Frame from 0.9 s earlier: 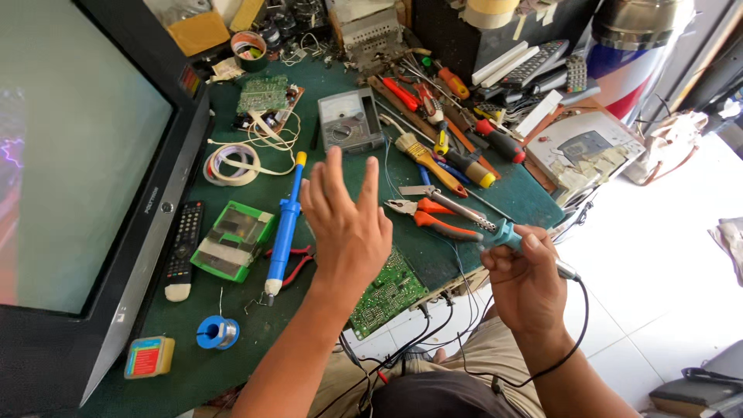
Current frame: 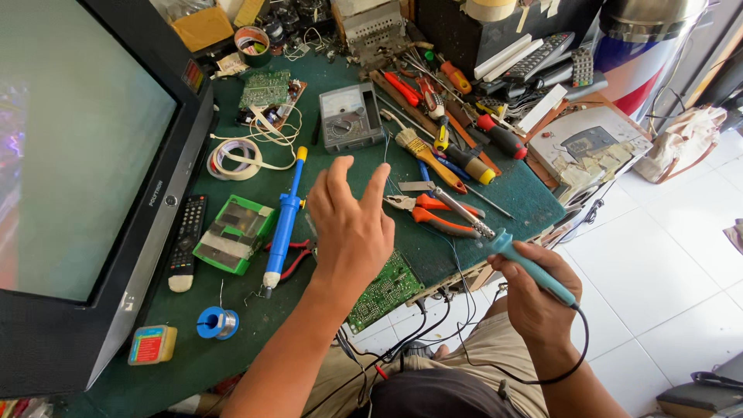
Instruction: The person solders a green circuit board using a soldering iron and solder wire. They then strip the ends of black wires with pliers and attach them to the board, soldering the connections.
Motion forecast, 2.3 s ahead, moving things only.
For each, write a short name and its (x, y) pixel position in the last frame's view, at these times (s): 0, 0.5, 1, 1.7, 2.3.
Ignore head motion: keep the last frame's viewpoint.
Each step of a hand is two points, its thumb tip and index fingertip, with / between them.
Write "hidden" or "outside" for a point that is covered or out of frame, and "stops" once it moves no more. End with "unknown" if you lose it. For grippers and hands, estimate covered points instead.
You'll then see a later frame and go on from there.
teal-handled soldering iron: (502, 244) (497, 256) (483, 258) (480, 273) (480, 276)
left hand: (375, 214)/(389, 175) (384, 208)/(389, 189) (360, 196)/(364, 190) (367, 236)/(388, 216) (387, 225)/(382, 221)
right hand: (509, 271)/(519, 249) (497, 282)/(512, 263) (482, 279)/(495, 273) (478, 293)/(489, 287) (481, 285)/(486, 293)

